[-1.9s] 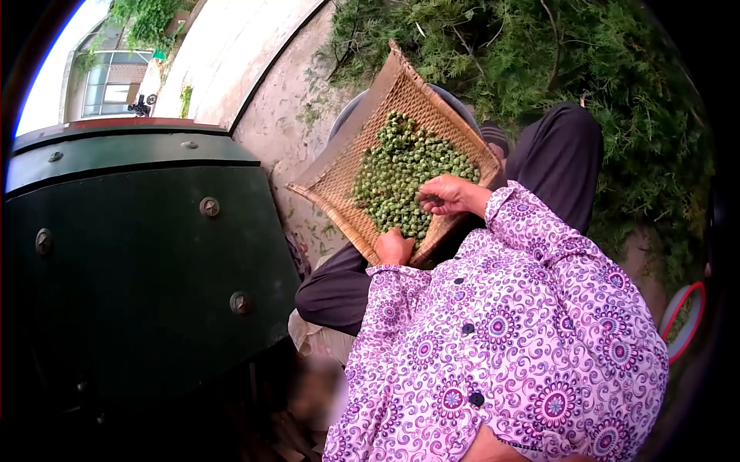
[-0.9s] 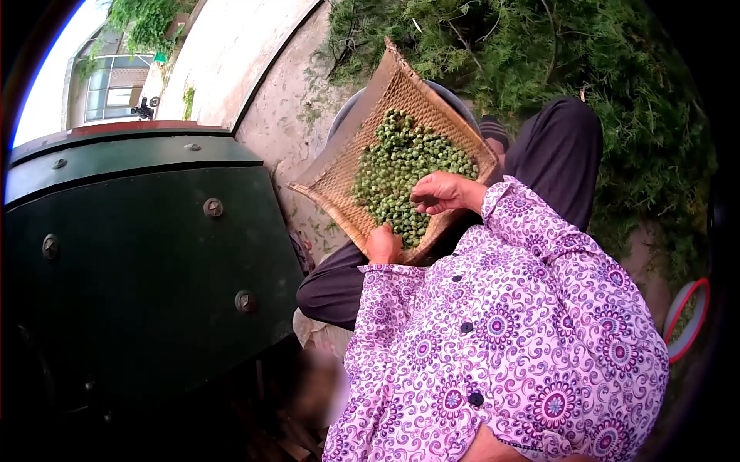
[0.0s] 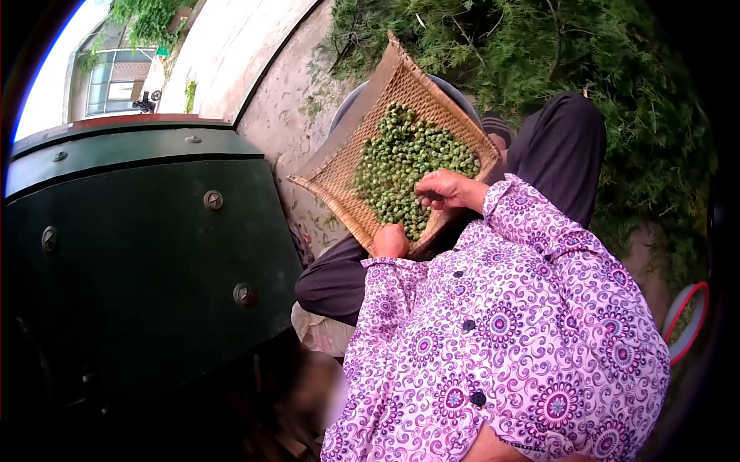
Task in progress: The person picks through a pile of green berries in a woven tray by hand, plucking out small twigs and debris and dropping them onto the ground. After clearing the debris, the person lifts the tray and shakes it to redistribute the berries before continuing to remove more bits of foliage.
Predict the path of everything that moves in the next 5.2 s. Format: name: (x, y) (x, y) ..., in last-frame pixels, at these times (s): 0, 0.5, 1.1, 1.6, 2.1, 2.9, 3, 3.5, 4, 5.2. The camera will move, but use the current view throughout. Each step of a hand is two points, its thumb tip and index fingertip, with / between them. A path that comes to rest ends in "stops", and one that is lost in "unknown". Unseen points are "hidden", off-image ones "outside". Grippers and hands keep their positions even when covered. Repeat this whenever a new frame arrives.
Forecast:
left hand: (400, 234)/(400, 235) (400, 236)/(400, 234) (390, 209)/(389, 208) (408, 200)/(407, 196) (406, 218)/(405, 212) (363, 194)/(364, 191) (364, 195)/(365, 191) (369, 201)/(367, 198) (375, 187)/(375, 182) (335, 171)/(340, 169)
right hand: (415, 188)/(417, 192) (420, 180)/(421, 185) (415, 188)/(418, 194) (416, 195)/(418, 197) (418, 168)/(418, 171) (488, 85)/(501, 69) (481, 86)/(493, 74) (467, 97)/(474, 85) (422, 166)/(421, 165) (429, 206)/(434, 198)

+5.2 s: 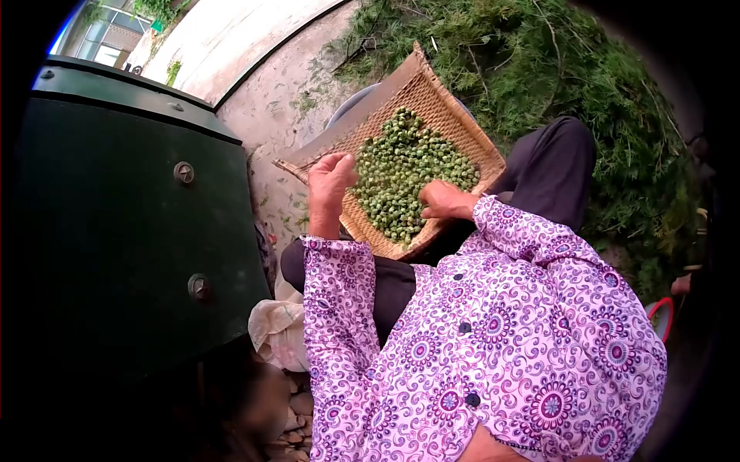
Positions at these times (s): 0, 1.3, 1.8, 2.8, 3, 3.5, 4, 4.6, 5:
left hand: (349, 156)/(352, 157) (317, 124)/(326, 120) (330, 130)/(337, 129) (338, 133)/(343, 133) (344, 135)/(349, 136) (348, 142)/(355, 142) (325, 158)/(330, 157) stops
right hand: (426, 213)/(430, 206) (472, 158)/(470, 158) (468, 170)/(470, 169) (467, 184)/(464, 182) (448, 172)/(446, 172) (426, 148)/(422, 151) (426, 184)/(426, 177) (421, 183)/(422, 177) (416, 176)/(414, 172)

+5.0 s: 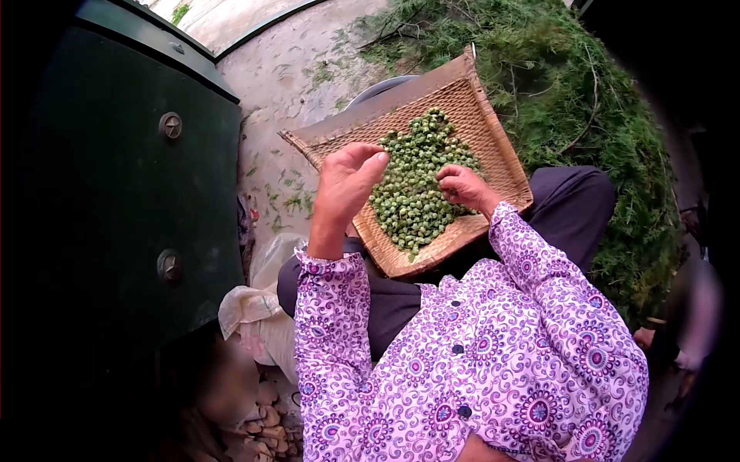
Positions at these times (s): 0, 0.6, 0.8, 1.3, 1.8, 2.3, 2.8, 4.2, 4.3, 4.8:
right hand: (441, 184)/(440, 179) (435, 178)/(432, 180) (485, 137)/(482, 137) (412, 224)/(401, 210) (452, 189)/(443, 179) (429, 176)/(425, 167) (437, 166)/(440, 156) (402, 236)/(397, 230) (405, 227)/(401, 221) (462, 158)/(454, 153)

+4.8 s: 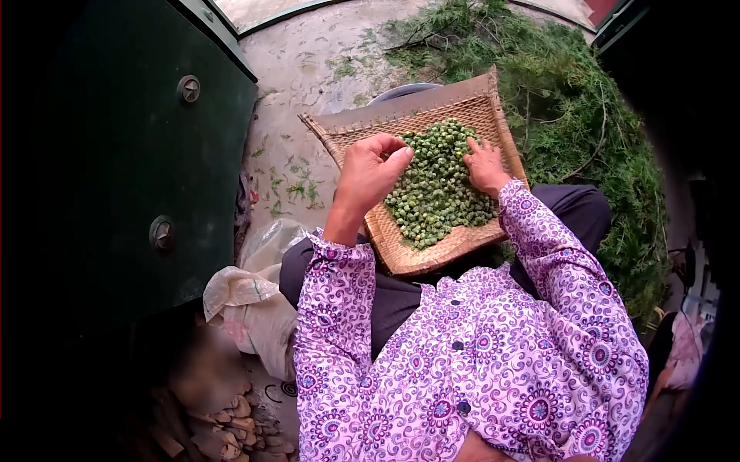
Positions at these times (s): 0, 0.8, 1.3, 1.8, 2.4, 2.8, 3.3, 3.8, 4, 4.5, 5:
small green sprig with berry: hidden hidden hidden hidden hidden hidden (436, 216) (466, 214) (477, 207) (484, 191) (477, 190)
left hand: (407, 150)/(405, 151) (410, 153)/(407, 152) (410, 153)/(407, 152) (407, 152)/(403, 152) (407, 156)/(405, 155) (403, 157)/(401, 157) (401, 159)/(399, 159) (463, 214)/(461, 209) (459, 220)/(459, 219) (393, 204)/(389, 194) (380, 208)/(380, 207)
right hand: (475, 169)/(467, 163) (409, 237)/(391, 207) (471, 204)/(468, 197) (409, 244)/(408, 241) (419, 236)/(416, 233) (418, 235)/(418, 235) (433, 223)/(437, 225) (471, 213)/(470, 216) (480, 201)/(478, 202) (492, 193)/(485, 185) (484, 193)/(476, 190)

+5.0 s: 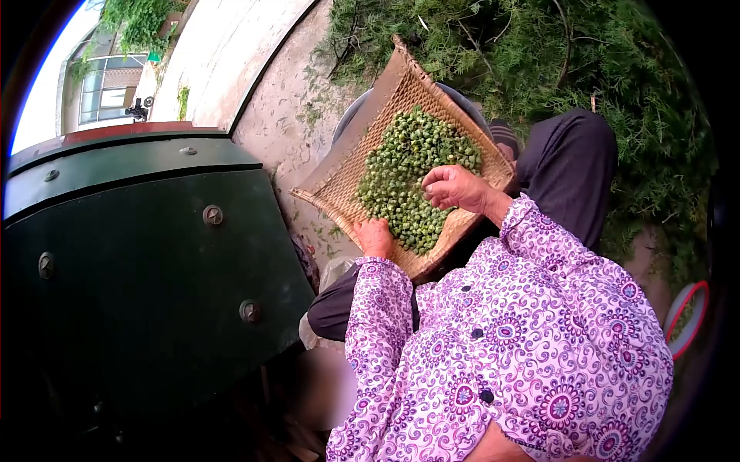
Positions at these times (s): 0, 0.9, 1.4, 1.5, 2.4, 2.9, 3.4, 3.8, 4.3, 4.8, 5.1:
small green sprig with berry: (422, 188) (423, 196) (431, 206) (429, 205) (428, 215) hidden hidden hidden hidden hidden hidden
left hand: (382, 228)/(384, 226) (380, 223)/(376, 222) (426, 210)/(424, 204) (431, 210)/(428, 203) (426, 219)/(421, 216) (380, 215)/(372, 202) (329, 203)/(331, 195) (326, 203)/(328, 193) (360, 199)/(361, 189) (404, 194)/(411, 183) (408, 196)/(408, 190)
right hand: (428, 189)/(424, 188) (422, 190)/(420, 196) (422, 190)/(412, 194) (419, 192)/(409, 196) (430, 213)/(431, 215) (510, 98)/(512, 70) (450, 163)/(444, 152) (440, 151)/(443, 149) (439, 160)/(443, 158) (416, 169)/(417, 165) (429, 150)/(428, 144)

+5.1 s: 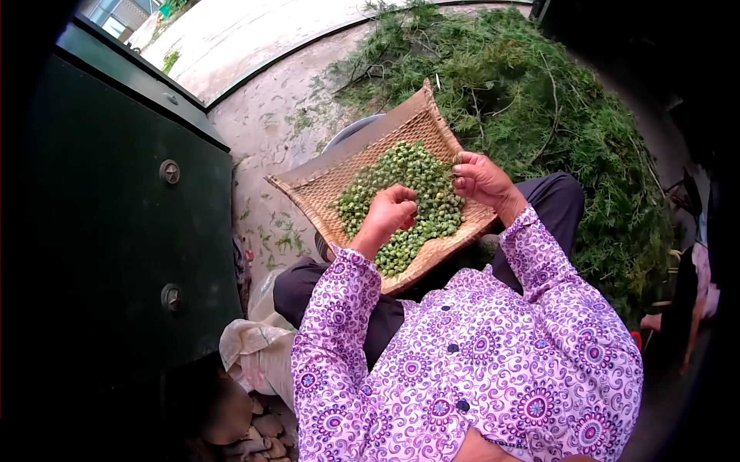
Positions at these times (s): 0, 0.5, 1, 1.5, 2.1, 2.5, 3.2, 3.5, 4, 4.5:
left hand: (415, 205)/(416, 200) (401, 211)/(397, 205) (393, 207)/(389, 202) (395, 207)/(391, 205) (404, 216)/(400, 210) (415, 209)/(410, 206) (389, 243)/(391, 239) (389, 239)/(385, 229) (375, 228)/(367, 218) (349, 223)/(345, 217)
right hand: (455, 167)/(456, 162) (461, 181)/(458, 179) (456, 184)/(455, 181) (429, 233)/(427, 225) (416, 209)/(418, 211) (412, 201)/(411, 202) (496, 147)/(499, 138) (459, 193)/(457, 190) (455, 187)/(454, 187) (434, 204)/(435, 204)

